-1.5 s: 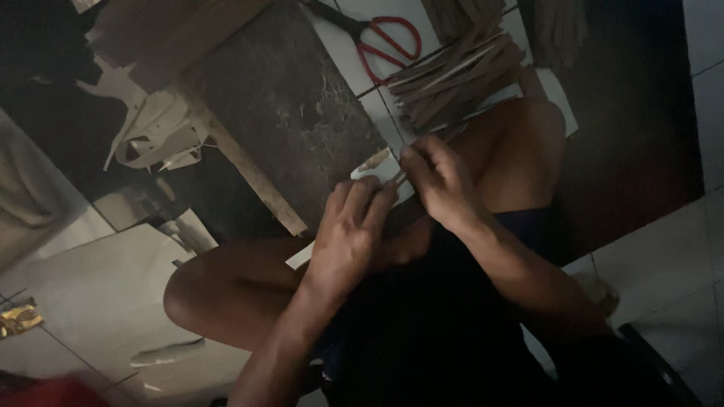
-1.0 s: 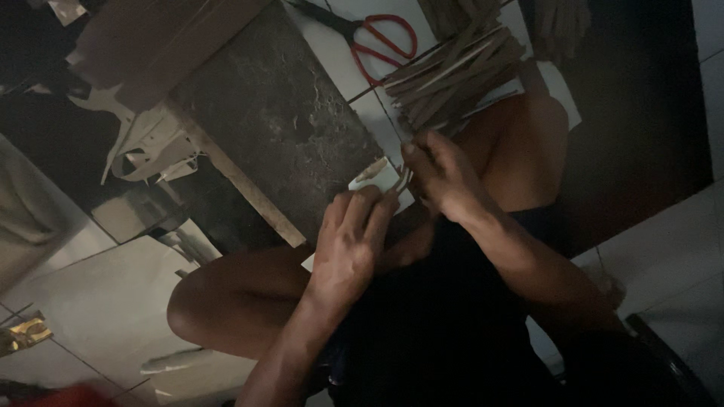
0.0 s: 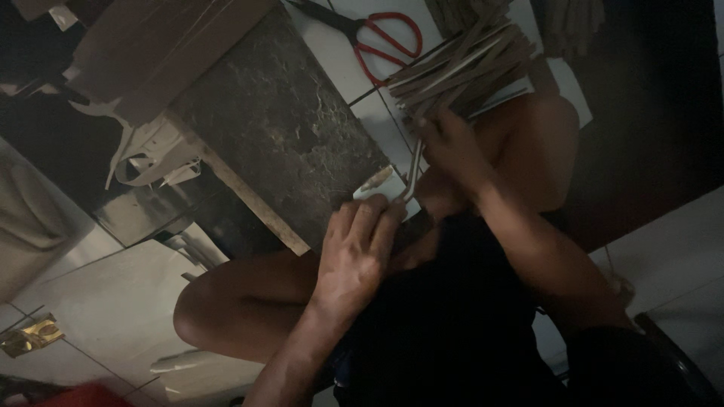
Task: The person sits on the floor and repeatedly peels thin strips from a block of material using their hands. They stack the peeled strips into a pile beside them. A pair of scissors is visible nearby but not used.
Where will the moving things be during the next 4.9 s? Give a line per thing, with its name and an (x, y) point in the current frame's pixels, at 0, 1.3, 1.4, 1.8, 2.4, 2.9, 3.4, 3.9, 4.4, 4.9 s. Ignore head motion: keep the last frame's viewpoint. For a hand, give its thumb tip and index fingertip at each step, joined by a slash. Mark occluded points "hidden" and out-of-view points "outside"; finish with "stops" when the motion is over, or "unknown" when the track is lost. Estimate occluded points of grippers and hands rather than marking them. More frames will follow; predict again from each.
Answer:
brown and white strip: (414, 172) (482, 75) (486, 76) hidden hidden hidden hidden hidden hidden hidden
brown and white strip: hidden hidden hidden (139, 97) (161, 122) (363, 237) (343, 249) (361, 239) (392, 200) (404, 183)
left hand: (385, 228)/(399, 201) (262, 171)/(260, 133) (236, 137)/(209, 92) (213, 102)/(205, 69) (205, 175)/(204, 132) (355, 272)/(362, 228) (382, 240)/(390, 215) (388, 230)/(399, 202) stops
right hand: (422, 121)/(421, 123) (522, 64)/(530, 44) (526, 67)/(533, 48) (537, 143)/(543, 133) (515, 158)/(520, 150) (418, 207)/(407, 190) (420, 205)/(406, 199) (422, 177)/(417, 168) (410, 160)/(411, 161) (417, 140)/(416, 137)

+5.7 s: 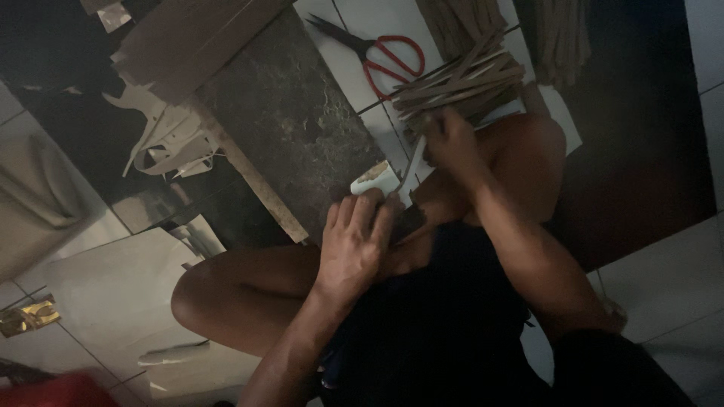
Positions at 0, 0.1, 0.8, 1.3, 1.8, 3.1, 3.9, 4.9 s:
brown and white strip: (413, 164) (415, 161) (433, 150) (365, 157) (333, 230) (359, 231) (398, 199) (409, 187)
left hand: (378, 218)/(391, 196) (380, 219)/(391, 196) (386, 218)/(399, 195) (379, 192)/(381, 158) (372, 227)/(371, 202) (394, 237)/(396, 200) (383, 233)/(394, 202) (382, 224)/(396, 203)
right hand: (427, 121)/(431, 124) (427, 117)/(431, 117) (475, 90)/(483, 83) (416, 302)/(417, 282) (407, 201)/(395, 186) (406, 177)/(406, 178) (407, 166)/(411, 172) (411, 145)/(412, 150)

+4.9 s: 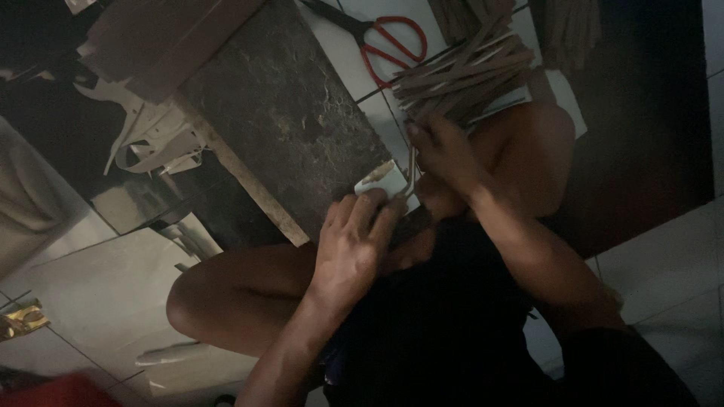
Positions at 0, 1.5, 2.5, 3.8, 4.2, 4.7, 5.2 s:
brown and white strip: (411, 175) (425, 136) hidden hidden hidden hidden hidden
brown and white strip: hidden hidden (195, 77) (357, 230) (346, 237) (342, 242) (366, 233)
left hand: (383, 218)/(398, 196) (396, 223)/(403, 196) (260, 135)/(275, 93) (168, 181)/(147, 156) (393, 230)/(395, 208) (382, 232)/(392, 215) (392, 227)/(402, 208)
right hand: (411, 128)/(412, 134) (448, 72)/(452, 67) (524, 103)/(528, 92) (415, 223)/(398, 202) (422, 203)/(409, 188) (426, 197)/(408, 197) (409, 181)/(404, 177)

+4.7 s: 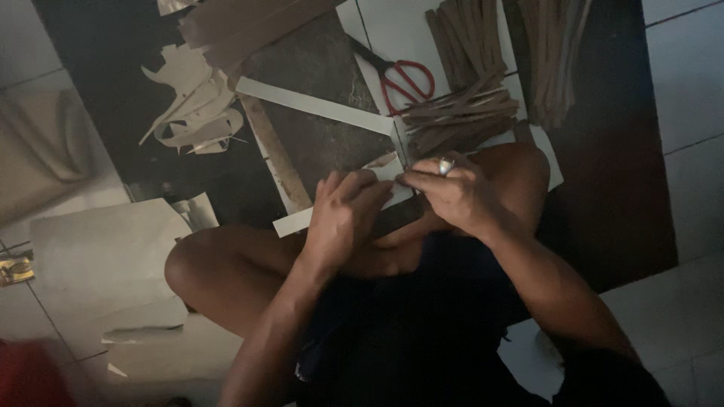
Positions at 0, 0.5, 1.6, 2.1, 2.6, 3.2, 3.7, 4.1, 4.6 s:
brown and white strip: (342, 206) (363, 206) (407, 178) (417, 168) (453, 150) (362, 186) (341, 199) (338, 201) (359, 208)
left hand: (378, 201)/(389, 184) (387, 199)/(398, 179) (386, 207)/(398, 185) (398, 220)/(400, 186) (391, 199)/(414, 170) (372, 195)/(390, 159) (383, 197)/(388, 176) (371, 204)/(388, 183) (382, 205)/(396, 181)
right hand: (418, 179)/(404, 175) (405, 170)/(401, 169) (418, 145)/(418, 150) (433, 142)/(431, 142) (496, 117)/(503, 117) (416, 219)/(415, 206) (414, 186)/(402, 169) (413, 181)/(402, 176) (414, 175)/(409, 170)

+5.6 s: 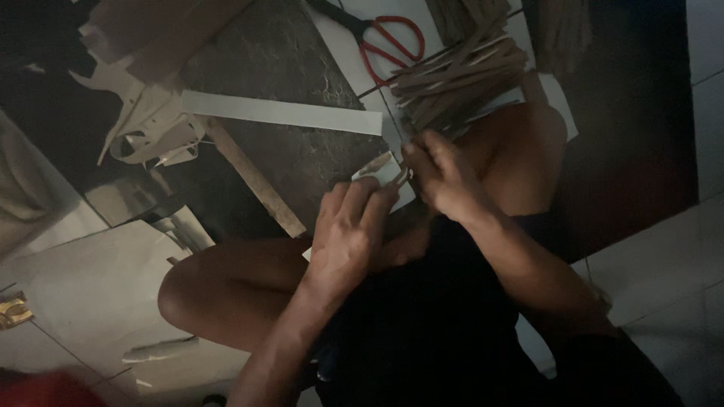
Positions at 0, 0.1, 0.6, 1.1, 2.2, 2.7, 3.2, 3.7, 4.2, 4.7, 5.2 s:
brown and white strip: (394, 184) (397, 184) (402, 183) (405, 180) (406, 173) (405, 151) (455, 144) (432, 206) (437, 185) (375, 98) (394, 120)
left hand: (397, 224)/(392, 189) (389, 207)/(392, 183) (384, 212)/(390, 185) (378, 212)/(392, 186) (386, 217)/(400, 188) (397, 214)/(407, 187) (395, 194)/(392, 174) (456, 238)/(452, 216) (451, 255)/(444, 227) (421, 240)/(429, 219) (430, 229)/(389, 145)
right hand: (406, 149)/(405, 161) (404, 146)/(400, 156) (403, 147)/(403, 154) (399, 140)/(399, 143) (400, 121)/(410, 126) (416, 104)/(427, 99) (590, 85)/(583, 101) (532, 176)/(490, 196) (478, 204)/(464, 203) (470, 275)/(471, 249) (448, 263)/(452, 236)

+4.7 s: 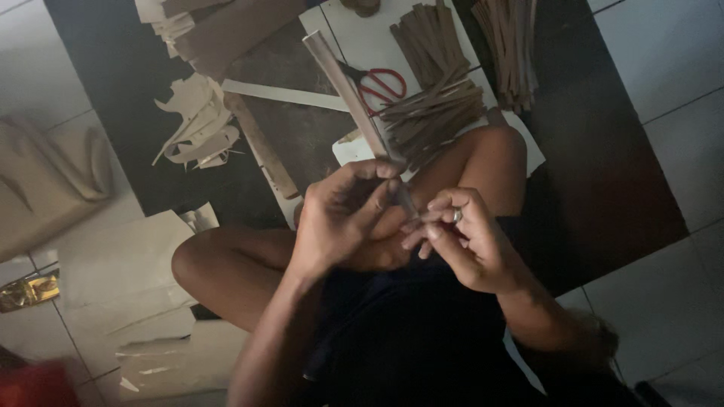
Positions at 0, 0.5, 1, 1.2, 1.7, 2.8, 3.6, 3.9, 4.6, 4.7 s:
brown and white strip: (364, 124) (380, 144) (389, 179) (387, 177) (391, 182) (402, 126) stops
brown and white strip: (290, 95) (290, 95) (290, 95) (290, 95) (290, 95) (306, 146) (320, 208) (317, 211) (335, 208) (339, 206)
left hand: (388, 191)/(391, 171) (391, 176)/(361, 120) (342, 112)/(297, 62) (328, 111)/(297, 73) (349, 148)/(366, 145) (293, 175)/(315, 138) (358, 201)/(357, 174) (353, 203)/(358, 184) (363, 230)/(363, 178) (358, 206)/(365, 184)
right hand: (430, 228)/(427, 204) (417, 231)/(420, 212) (421, 250)/(421, 227) (427, 246)/(425, 224) (430, 228)/(418, 234) (410, 228)/(414, 228) (379, 178)/(371, 167) (382, 180)/(373, 175) (377, 172)/(378, 173) (377, 171)/(377, 173)

